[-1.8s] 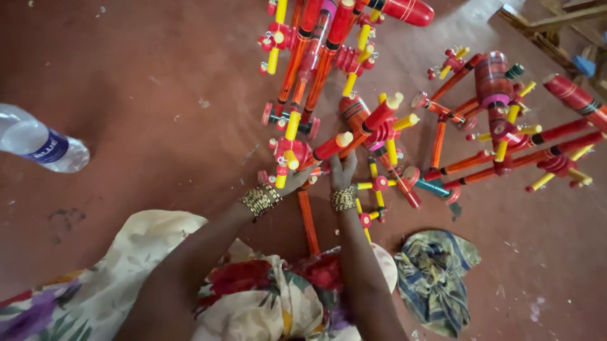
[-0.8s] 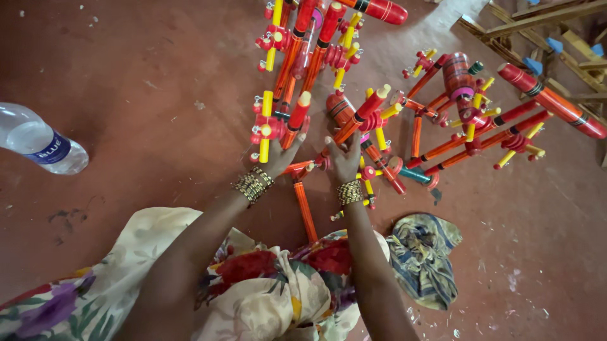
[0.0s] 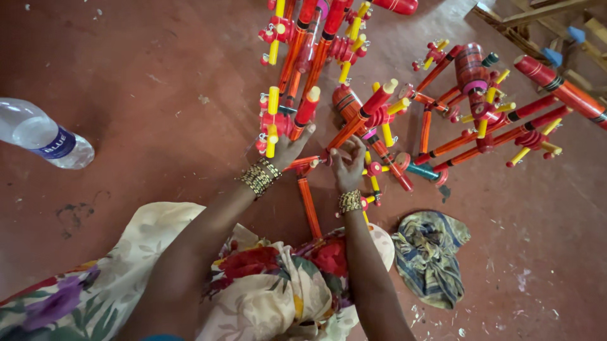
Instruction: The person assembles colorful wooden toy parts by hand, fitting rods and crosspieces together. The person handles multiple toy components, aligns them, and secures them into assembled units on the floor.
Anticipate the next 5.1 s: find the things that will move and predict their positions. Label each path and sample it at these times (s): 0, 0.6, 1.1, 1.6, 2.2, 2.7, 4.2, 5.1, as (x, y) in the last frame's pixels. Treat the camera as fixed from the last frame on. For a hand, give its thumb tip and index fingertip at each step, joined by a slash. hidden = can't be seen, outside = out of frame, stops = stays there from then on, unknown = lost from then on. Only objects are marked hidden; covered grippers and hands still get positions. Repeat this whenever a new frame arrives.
long red-orange rod with yellow spinner: (296, 129) (298, 135) (300, 136) (306, 136) (297, 141) (307, 134) (288, 145) (294, 139)
long red-orange rod with yellow spinner: (357, 121) (356, 124) (356, 124) (356, 124) (356, 124) (356, 124) (342, 106) (351, 111)
left hand: (312, 130)/(303, 120) (315, 132)/(309, 125) (317, 134)/(310, 124) (321, 148)/(322, 125) (314, 144)/(312, 141) (323, 144)/(325, 129) (303, 144)/(289, 142) (305, 143)/(299, 140)
right hand: (333, 150)/(350, 136) (390, 160)/(389, 157) (348, 188)/(356, 187) (345, 184)/(353, 171) (337, 181)/(342, 174) (304, 202)/(314, 188) (325, 132)/(330, 118) (331, 113)/(334, 113)

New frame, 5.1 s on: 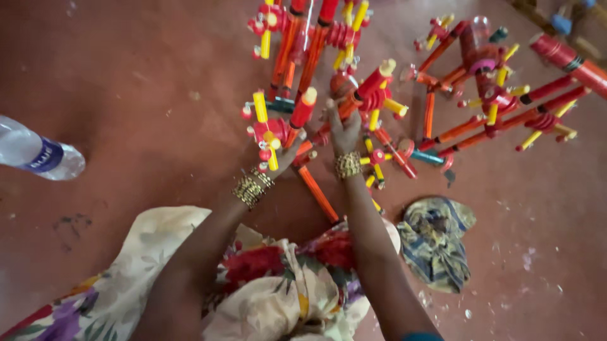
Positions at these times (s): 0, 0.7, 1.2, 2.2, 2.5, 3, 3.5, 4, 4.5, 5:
long red-orange rod with yellow spinner: (292, 132) (291, 128) (290, 134) (301, 143) (297, 149) (288, 180) (278, 140) (274, 140) (278, 151) (280, 150)
long red-orange rod with yellow spinner: (351, 102) (348, 108) (346, 109) (350, 110) (349, 110) (349, 109) (347, 125) (391, 118) (395, 146) (385, 148)
left hand: (303, 135)/(297, 133) (309, 130)/(306, 118) (309, 138)/(305, 125) (309, 145)/(308, 136) (308, 154)/(307, 147) (293, 166)/(289, 163) (289, 148)/(285, 149) (287, 149)/(282, 147) (286, 153)/(284, 152) (292, 152)/(288, 154)
right hand: (329, 103)/(332, 102) (327, 107)/(332, 109) (327, 106)/(333, 109) (327, 110)/(333, 111) (318, 129)/(333, 111) (309, 137)/(328, 120) (315, 136)/(323, 124) (352, 141)/(364, 130) (381, 151)/(397, 146) (369, 154)/(388, 140)

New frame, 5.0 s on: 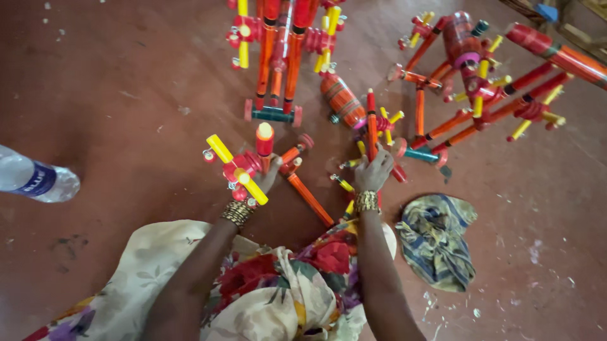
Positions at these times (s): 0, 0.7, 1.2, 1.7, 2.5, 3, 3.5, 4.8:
long red-orange rod with yellow spinner: (265, 158) (392, 169) (384, 128) (378, 143) (363, 161) stops
orange T-shaped axle base with red wheels: (296, 183) (296, 183) (296, 183) (295, 181) (267, 176) (318, 166) (351, 136) (336, 141)
left hand: (284, 159)/(280, 161) (320, 187)/(315, 173) (275, 155)/(273, 155) (277, 178)/(267, 164) (252, 187)/(238, 179) (281, 183)/(277, 171) (276, 181)/(268, 171) (315, 179)/(311, 159)
right hand: (363, 155)/(379, 140) (357, 169)/(357, 162) (377, 142)/(390, 127) (356, 157)/(365, 142) (292, 192)/(291, 177) (346, 187)/(347, 175) (363, 167)/(365, 148) (336, 147)/(348, 129)

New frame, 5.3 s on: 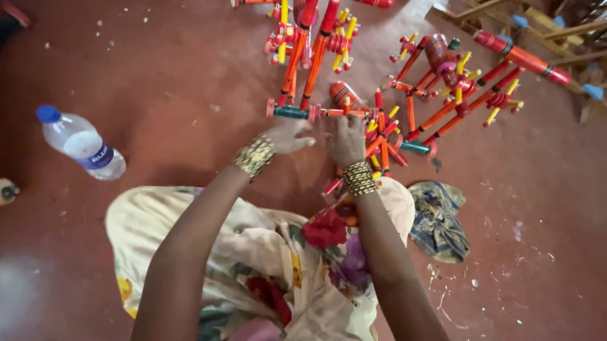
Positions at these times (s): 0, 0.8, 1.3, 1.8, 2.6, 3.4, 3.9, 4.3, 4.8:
orange T-shaped axle base with red wheels: (345, 116) (351, 141) stops
assembled red wooden toy walker: (305, 49) (305, 34) (308, 44) (313, 54) (311, 89) (268, 93) (254, 88) (241, 80) (241, 90)
short red-orange rod with small yellow spinner: hidden hidden hidden hidden hidden (319, 72) (311, 90) (304, 99) (307, 110)
left hand: (318, 142)/(313, 127) (253, 140)/(250, 137) (255, 142)/(254, 141) (257, 140)/(256, 138) (281, 159)/(272, 138) (273, 156)/(234, 119) (247, 141)/(199, 107) (213, 121)/(197, 102) (213, 131)/(209, 127)
right hand: (327, 135)/(337, 114) (272, 112)/(281, 98) (275, 96)/(280, 87) (278, 113)/(285, 105) (276, 147)/(278, 142) (250, 134)/(229, 121) (223, 199)/(220, 191) (289, 154)/(299, 142) (283, 127)/(302, 114)

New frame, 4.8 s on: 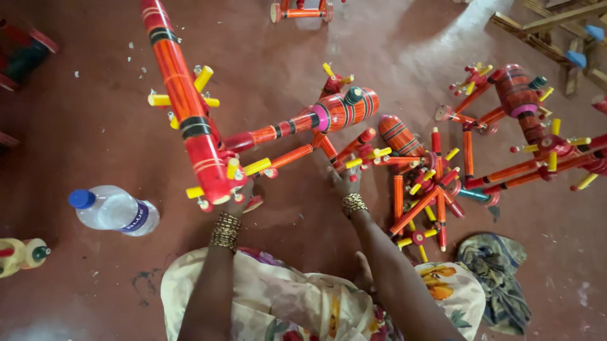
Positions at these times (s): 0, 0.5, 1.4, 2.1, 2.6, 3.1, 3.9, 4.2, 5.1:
assembled red wooden toy walker: (285, 129) (280, 126) (296, 147) (295, 144) (290, 144) (302, 163) (303, 160) (307, 148) (310, 151)
short red-orange rod with small yellow spinner: (355, 148) (352, 153) (362, 200) (361, 199) (363, 201) (360, 219) (364, 215) (367, 201) (365, 204)
left hand: (251, 169)/(245, 163) (244, 168)/(242, 171) (254, 172)/(234, 154) (242, 167)/(214, 147) (249, 170)/(228, 152) (261, 174)/(248, 153) (259, 174)/(244, 153) (267, 177)/(245, 153) (257, 183)/(232, 166)
right hand: (325, 163)/(347, 150) (324, 174)/(337, 162) (328, 221)/(337, 209) (334, 266)/(328, 243) unknown

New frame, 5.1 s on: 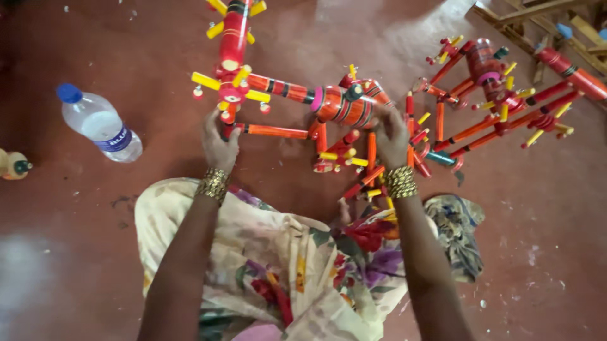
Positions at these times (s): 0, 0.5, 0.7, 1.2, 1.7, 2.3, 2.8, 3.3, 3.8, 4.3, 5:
short red-orange rod with small yellow spinner: (340, 149) (334, 151) (332, 154) (334, 149) (362, 141) (350, 145) (361, 144) (345, 148) (336, 150) (334, 151) (336, 155)
left hand: (240, 126)/(217, 105) (277, 161)/(269, 146) (302, 168)/(299, 151) (321, 177)/(315, 151) (318, 170)/(307, 150) (326, 161)/(325, 146) (311, 170)/(304, 154) (316, 168)/(313, 158) (315, 167)/(313, 159) (311, 158)/(315, 142) (332, 154)/(337, 140)
right hand: (371, 119)/(374, 105) (350, 140)/(348, 124) (339, 142)/(337, 131) (341, 138)/(343, 128) (385, 127)/(381, 116) (370, 134)/(367, 122) (368, 132)/(373, 120) (347, 136)/(354, 123) (340, 139)/(345, 126) (337, 140)/(344, 126) (346, 140)/(344, 128)

